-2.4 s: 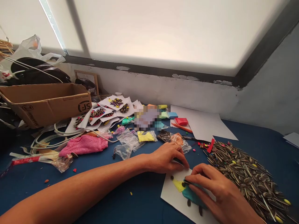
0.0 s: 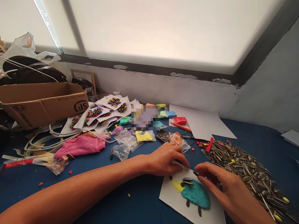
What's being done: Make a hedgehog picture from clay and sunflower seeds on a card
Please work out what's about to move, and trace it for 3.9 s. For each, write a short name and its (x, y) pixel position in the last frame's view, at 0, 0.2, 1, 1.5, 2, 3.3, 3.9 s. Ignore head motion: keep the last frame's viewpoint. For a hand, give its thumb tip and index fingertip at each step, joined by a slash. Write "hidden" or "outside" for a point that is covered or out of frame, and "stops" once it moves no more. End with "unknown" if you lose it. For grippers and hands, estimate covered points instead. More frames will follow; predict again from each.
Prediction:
striped sunflower seed: (196, 174) (192, 172) (189, 178) stops
left hand: (181, 169)/(188, 169) (181, 169)/(188, 171) (182, 171)/(185, 175) (181, 173)/(185, 177) (180, 169)/(187, 173) (182, 161)/(188, 164) (136, 127)/(133, 128)
right hand: (197, 173)/(192, 175) (196, 176)/(189, 182) (193, 176)/(187, 183) (192, 176)/(187, 185) (215, 162)/(208, 162) (204, 159)/(207, 165) (192, 156)/(192, 167)

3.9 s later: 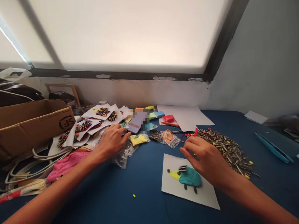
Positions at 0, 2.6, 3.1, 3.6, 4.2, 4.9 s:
white charging cable: (84, 146) (80, 150) (81, 149) (81, 149) (84, 152) (88, 154)
left hand: (129, 132)/(127, 134) (129, 133)/(122, 141) (131, 132)/(126, 137) (129, 133)/(125, 139) (127, 136)/(124, 141) (134, 142)/(134, 146)
right hand: (182, 146)/(184, 155) (130, 123)/(129, 124) unknown

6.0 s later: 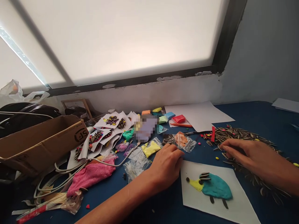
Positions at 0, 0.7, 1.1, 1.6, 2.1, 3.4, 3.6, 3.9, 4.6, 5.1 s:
striped sunflower seed: hidden hidden hidden hidden hidden (219, 172) (216, 176) (212, 177) (210, 176) (209, 177)
left hand: (179, 158)/(183, 160) (180, 154)/(185, 154) (181, 152)/(187, 154) (188, 159)/(189, 162) (186, 160)/(190, 162) (213, 209)/(212, 177) (213, 212)/(211, 179) (212, 211)/(211, 178) (212, 213)/(213, 178) (214, 212)/(214, 178)
right hand: (222, 145)/(221, 151) (226, 151)/(224, 155) (231, 150)/(231, 156) (226, 150)/(225, 155) (216, 148)/(215, 153) (220, 169)/(216, 175) (219, 173)/(220, 182) (219, 174)/(217, 182) (216, 174)/(215, 182) (215, 172)/(211, 181)

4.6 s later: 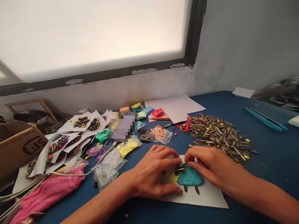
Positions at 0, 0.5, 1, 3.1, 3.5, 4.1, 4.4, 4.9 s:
right hand: (189, 160)/(188, 168) (188, 159)/(185, 168) (195, 145)/(188, 148) unknown

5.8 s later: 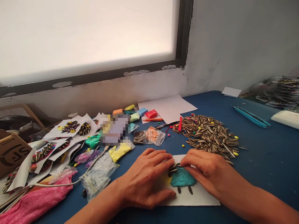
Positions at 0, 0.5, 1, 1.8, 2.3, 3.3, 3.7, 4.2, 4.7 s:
left hand: (176, 197)/(179, 165) (175, 197)/(179, 165) (176, 196)/(179, 165) (176, 197)/(179, 165) (175, 197)/(177, 163) (175, 195)/(179, 164) (176, 195)/(180, 162) (172, 192)/(179, 164) (162, 183)/(175, 162)
right hand: (186, 164)/(182, 172) (184, 166)/(181, 174) (183, 164)/(180, 172) (186, 155)/(182, 159) (192, 141)/(189, 145) (193, 135)/(194, 140) (195, 137)/(191, 139) (188, 164)/(186, 174) (190, 165)/(184, 173)

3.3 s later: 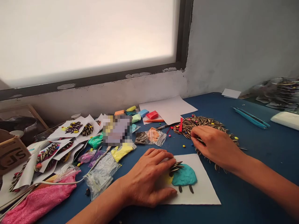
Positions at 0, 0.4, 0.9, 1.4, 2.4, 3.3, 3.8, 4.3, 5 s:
left hand: (176, 194)/(180, 164) (177, 194)/(181, 162) (173, 191)/(179, 164) (163, 182)/(175, 161) (165, 191)/(176, 168) (166, 195)/(177, 168) (166, 194)/(177, 169) (166, 195)/(178, 169) (169, 197)/(176, 163)
right hand: (193, 136)/(194, 141) (195, 137)/(191, 140) (188, 164)/(186, 173) (190, 165)/(184, 172) (183, 166)/(180, 173) (183, 166)/(180, 172) (183, 162)/(180, 168) (194, 139)/(196, 143) (195, 132)/(195, 137)

